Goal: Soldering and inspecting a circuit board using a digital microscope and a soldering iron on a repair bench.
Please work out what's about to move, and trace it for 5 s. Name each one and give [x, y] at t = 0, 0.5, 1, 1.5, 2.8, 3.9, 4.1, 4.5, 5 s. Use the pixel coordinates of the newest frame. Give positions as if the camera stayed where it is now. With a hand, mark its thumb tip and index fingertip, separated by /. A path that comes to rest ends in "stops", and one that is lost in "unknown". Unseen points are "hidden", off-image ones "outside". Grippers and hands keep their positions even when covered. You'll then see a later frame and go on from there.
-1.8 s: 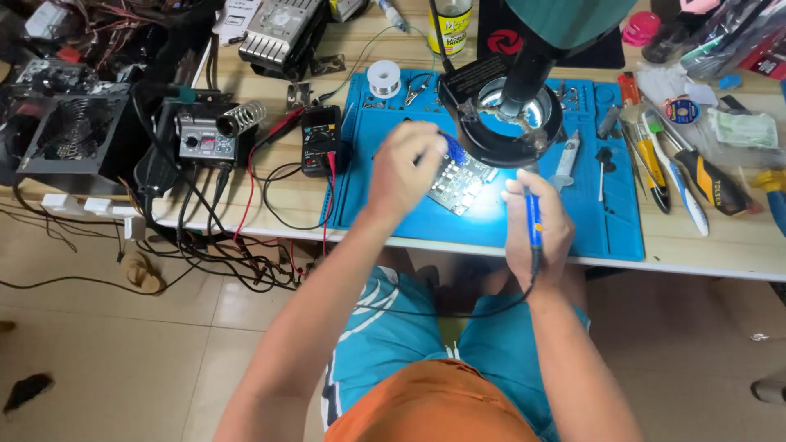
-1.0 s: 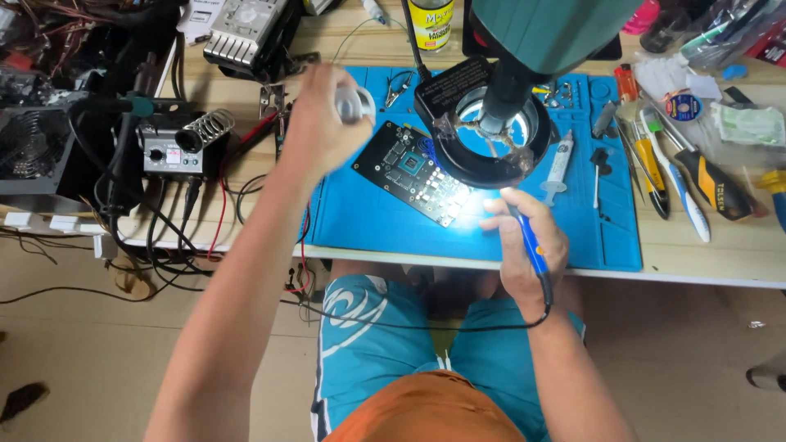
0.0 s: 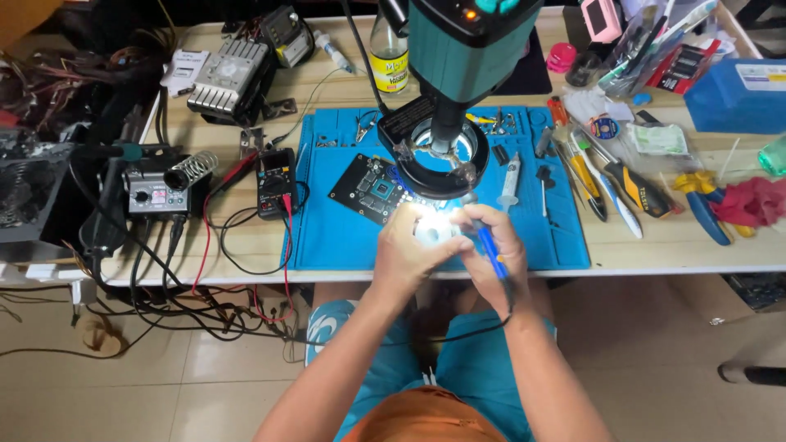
white spool of solder wire: [431, 232] [429, 239] [427, 244] [433, 258] [427, 257] [420, 253] [420, 250] [414, 255] [389, 237]
left hand: [470, 243]/[425, 228] [462, 244]/[419, 230] [457, 253]/[422, 226] [462, 252]/[453, 262] [451, 263]/[439, 232] [437, 240]/[442, 239] [437, 237]/[439, 236] [438, 243]/[437, 242] [407, 219]/[410, 220]
right hand: [456, 238]/[467, 208] [456, 237]/[459, 221] [445, 245]/[461, 212] [467, 236]/[480, 207] [457, 234]/[465, 218] [455, 236]/[459, 220] [454, 235]/[458, 220] [453, 237]/[459, 219] [472, 231]/[474, 199]

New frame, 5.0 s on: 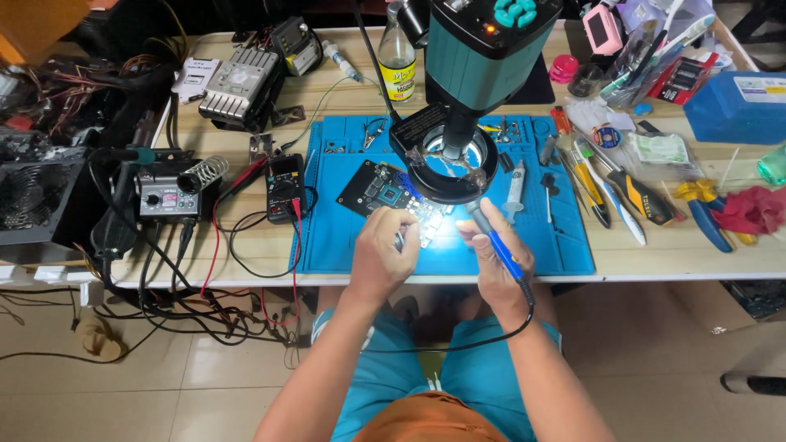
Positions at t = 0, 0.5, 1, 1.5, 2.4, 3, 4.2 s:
blue-handled soldering iron: [494, 238] [494, 237] [494, 235] [492, 239] [502, 256] [489, 251] [487, 252]
white spool of solder wire: [398, 241] [389, 235] [381, 229] [378, 226] stops
left hand: [415, 224]/[417, 224] [403, 214]/[414, 209] [398, 213]/[402, 202] [393, 214]/[394, 214] [398, 212]/[400, 212] stops
right hand: [480, 235]/[482, 204] [480, 232]/[475, 209] [482, 231]/[477, 211] [483, 231]/[477, 215] [491, 246]/[487, 235] [476, 244]/[474, 230] [475, 246]/[472, 233]

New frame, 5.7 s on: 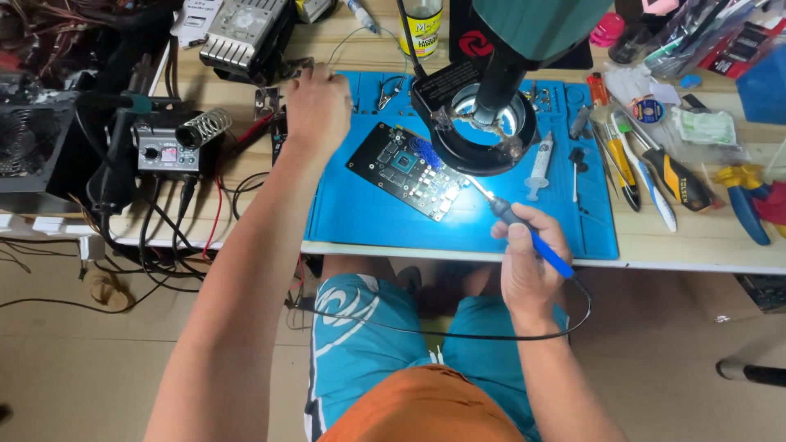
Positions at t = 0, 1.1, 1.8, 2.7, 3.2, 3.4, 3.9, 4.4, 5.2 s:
blue-handled soldering iron: [526, 232] [526, 220] [516, 222] [525, 218] [508, 229] stops
left hand: [346, 96]/[342, 94] [451, 215]/[436, 178] [449, 214]/[437, 194] stops
right hand: [517, 226]/[517, 208] [517, 210]/[514, 204] [508, 208]/[501, 204] [510, 211]/[510, 194] [488, 213]/[490, 209] stops

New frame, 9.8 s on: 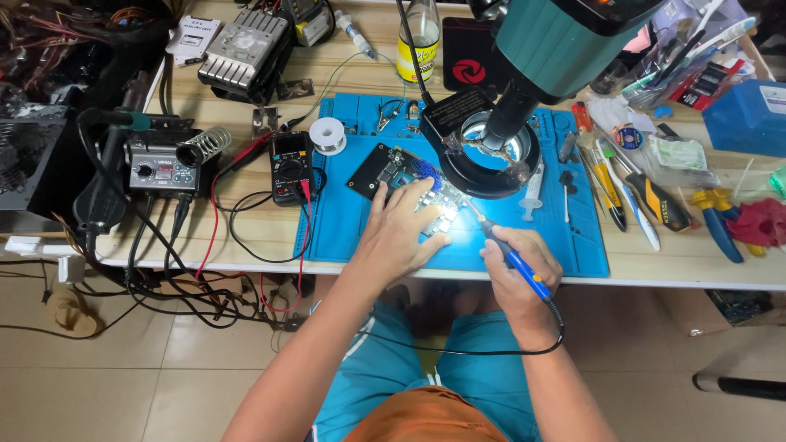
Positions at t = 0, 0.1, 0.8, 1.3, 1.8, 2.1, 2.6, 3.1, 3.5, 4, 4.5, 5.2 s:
blue-handled soldering iron: [507, 250] [508, 251] [508, 252] [507, 251] [507, 252] [507, 251] [508, 251] [550, 349] [402, 385] [114, 337] [124, 247] [167, 174]
left hand: [450, 238]/[438, 218] [448, 237]/[438, 218] [450, 238]/[438, 218] [449, 238]/[439, 216] [448, 238]/[438, 213] [449, 240]/[438, 213] [449, 240]/[437, 211] [439, 271]/[433, 278] outside/[398, 388] [94, 408]/[64, 411] [85, 287]/[80, 285] [124, 214]/[122, 197]
right hand: [489, 239]/[495, 230] [490, 239]/[495, 230] [490, 239]/[495, 230] [487, 240]/[494, 231] [488, 239]/[494, 230] [488, 240]/[494, 231] [490, 238]/[496, 228] [522, 336]/[531, 324] [409, 396]/[386, 368] [461, 348]/[458, 317] [473, 276]/[489, 267] [463, 292]/[466, 275]

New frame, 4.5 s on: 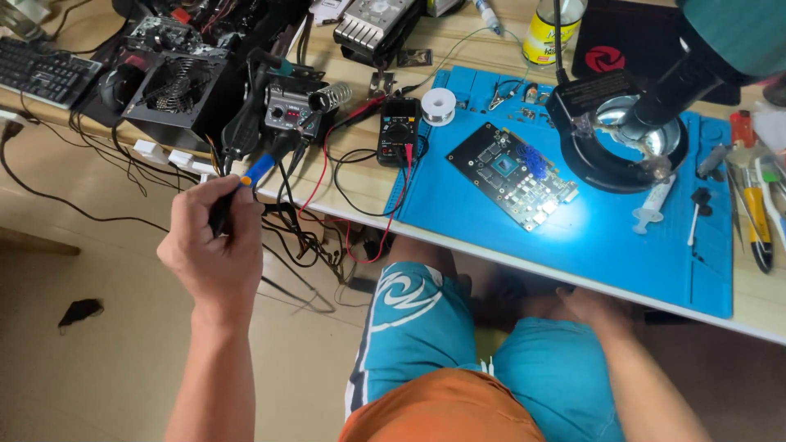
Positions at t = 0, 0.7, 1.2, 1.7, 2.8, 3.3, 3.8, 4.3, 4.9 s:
blue-handled soldering iron: [267, 161] [300, 112] stops
silver craft knife: hidden hidden hidden outside [561, 322] [552, 343] [564, 365] [621, 326] [607, 222]
left hand: [233, 187]/[231, 184] [262, 140]/[264, 125] [245, 168]/[256, 195] [331, 287]/[317, 260] [552, 320]/[556, 325] [552, 340]/[550, 365] [560, 348]/[549, 377] [534, 269]/[537, 267] [528, 187]/[535, 185]
right hand: [550, 278]/[569, 274] [534, 290]/[541, 275] [566, 330]/[560, 333] outside [585, 347]/[575, 351] [554, 362]/[567, 337] [560, 362]/[563, 331] [593, 294]/[594, 288] [586, 208]/[588, 205]

